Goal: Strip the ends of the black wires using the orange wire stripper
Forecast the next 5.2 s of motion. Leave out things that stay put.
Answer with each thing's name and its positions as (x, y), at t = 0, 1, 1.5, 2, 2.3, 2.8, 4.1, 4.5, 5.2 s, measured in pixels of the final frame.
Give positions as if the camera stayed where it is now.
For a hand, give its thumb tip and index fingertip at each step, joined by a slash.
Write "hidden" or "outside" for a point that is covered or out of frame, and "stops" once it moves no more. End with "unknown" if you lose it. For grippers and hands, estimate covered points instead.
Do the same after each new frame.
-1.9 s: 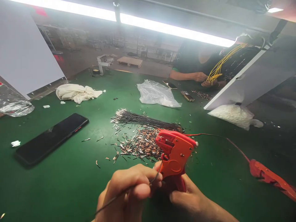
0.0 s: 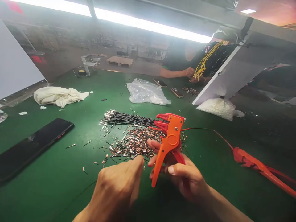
orange wire stripper: (171, 143) (169, 156) (171, 155) (165, 153) (166, 145) (162, 154) (165, 151) (162, 158) (160, 162)
black wire: (90, 185) (89, 196) (88, 201) (81, 194) (77, 188) (71, 181) hidden (63, 178) (70, 151)
left hand: (138, 166)/(144, 169) (133, 162)/(141, 154) (139, 165)/(144, 161) (139, 162)/(144, 163) (135, 157)/(137, 158) (128, 155)/(134, 153) (133, 158)/(136, 150) (117, 149)/(126, 143) (111, 148)/(124, 145)
right hand: (170, 171)/(155, 144) (187, 189)/(166, 182) (181, 175)/(168, 182) (167, 158)/(164, 177) (168, 154)/(158, 160) (166, 175)/(153, 175) (175, 195)/(154, 166) (169, 200)/(152, 176) (162, 205)/(151, 186)

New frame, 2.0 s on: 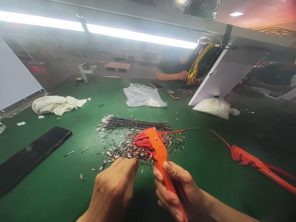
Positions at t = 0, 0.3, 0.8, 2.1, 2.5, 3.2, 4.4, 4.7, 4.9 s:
orange wire stripper: (160, 155) (161, 147) (157, 156) (161, 153) (158, 160) (156, 165) (158, 165) (157, 163) (157, 155)
black wire: (78, 200) (73, 195) (68, 188) hidden (59, 186) (66, 159) (74, 157) (76, 162) (75, 167)
left hand: (135, 166)/(140, 166) (131, 161)/(134, 161) (124, 160)/(129, 157) (128, 162)/(132, 154) (113, 154)/(121, 148) (107, 153)/(120, 149) (115, 152)/(122, 151) (120, 154)/(125, 155) (122, 154)/(127, 154)
right hand: (162, 160)/(160, 179) (163, 156)/(154, 162) (161, 177)/(149, 178) (171, 196)/(150, 169) (165, 203)/(148, 179) (158, 208)/(148, 189) (158, 198)/(160, 198) (155, 188)/(158, 191) (153, 176)/(159, 181)

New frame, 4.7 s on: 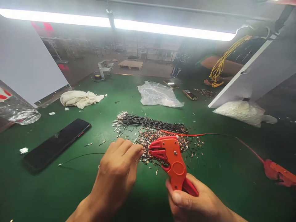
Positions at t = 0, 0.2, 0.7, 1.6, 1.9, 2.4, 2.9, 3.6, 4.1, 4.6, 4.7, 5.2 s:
orange wire stripper: (176, 166) (175, 158) (175, 163) (180, 154) (190, 142) (176, 148) (171, 151) (173, 163) (176, 165) (175, 165) stops
black wire: (98, 154) (97, 158) (93, 159) (111, 177) (104, 173) (103, 177) (127, 176) (112, 169) (115, 175) (119, 179) (119, 179) (120, 181)
left hand: (138, 151)/(143, 153) (139, 152)/(144, 152) (139, 152)/(141, 155) (158, 175)/(160, 174) (147, 165)/(154, 164) (149, 164)/(154, 165) (172, 202)/(178, 208) (151, 161)/(156, 164) (160, 164)/(160, 166) (167, 167)/(166, 172) (166, 166)/(165, 171) (167, 167)/(167, 165)
right hand: (176, 194)/(176, 197) (171, 180)/(177, 186) (182, 189)/(166, 182) (172, 168)/(170, 164) (179, 157)/(177, 151) (181, 175)/(168, 159) (184, 197)/(162, 163) (194, 201)/(169, 184) (198, 201)/(173, 189) (187, 190)/(177, 195) (184, 176)/(176, 193) (181, 172)/(171, 201)

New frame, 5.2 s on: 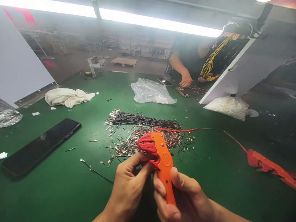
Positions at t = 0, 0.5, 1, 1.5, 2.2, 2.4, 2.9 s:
orange wire stripper: (164, 162) (166, 151) (168, 150) (177, 147) (175, 151) stops
black wire: (110, 181) (108, 183) (110, 173) (108, 163) (126, 140) (111, 144) (132, 143)
left hand: (158, 163)/(159, 161) (153, 160)/(156, 161) (146, 166)/(155, 168) (149, 171)/(150, 174) (148, 152)/(150, 155) (148, 152)/(148, 157) (143, 146)/(141, 154)
right hand: (172, 167)/(162, 195) (170, 152)/(161, 171) (170, 167)/(157, 162) (179, 162)/(163, 159) (182, 169)/(163, 172) (182, 165)/(163, 166) (185, 174)/(163, 169)

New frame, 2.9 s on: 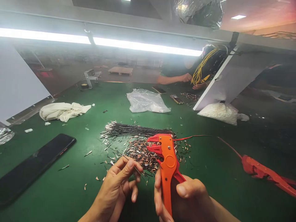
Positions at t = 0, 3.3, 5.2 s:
orange wire stripper: (169, 163) hidden (149, 178)
black wire: (127, 159) hidden (136, 157)

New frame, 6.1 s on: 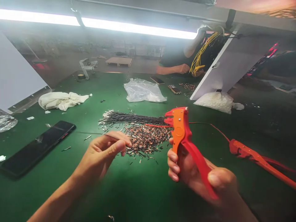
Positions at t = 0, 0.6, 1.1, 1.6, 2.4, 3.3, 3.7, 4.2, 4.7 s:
orange wire stripper: (181, 137) (161, 131) (165, 142) (169, 148) (171, 150) (169, 149) (168, 149) (167, 151) (167, 154)
black wire: (99, 134) (101, 121) (105, 124) (113, 128) (113, 131) (109, 145) (103, 150) (103, 150) (106, 145)
left hand: (129, 142)/(128, 145) (126, 120)/(124, 121) (125, 123)/(127, 123) (130, 127)/(133, 127) (133, 131)/(136, 133) (138, 140)/(140, 137) (135, 141)/(141, 140) (136, 140)/(143, 141) (136, 141)/(144, 144)
right hand: (206, 175)/(174, 147) (169, 145)/(153, 139) (178, 172)/(155, 153) (183, 184)/(157, 161) (179, 180)/(164, 174) (179, 177)/(170, 173) (177, 173)/(170, 175) (179, 178)/(165, 175) (177, 178)/(165, 180)

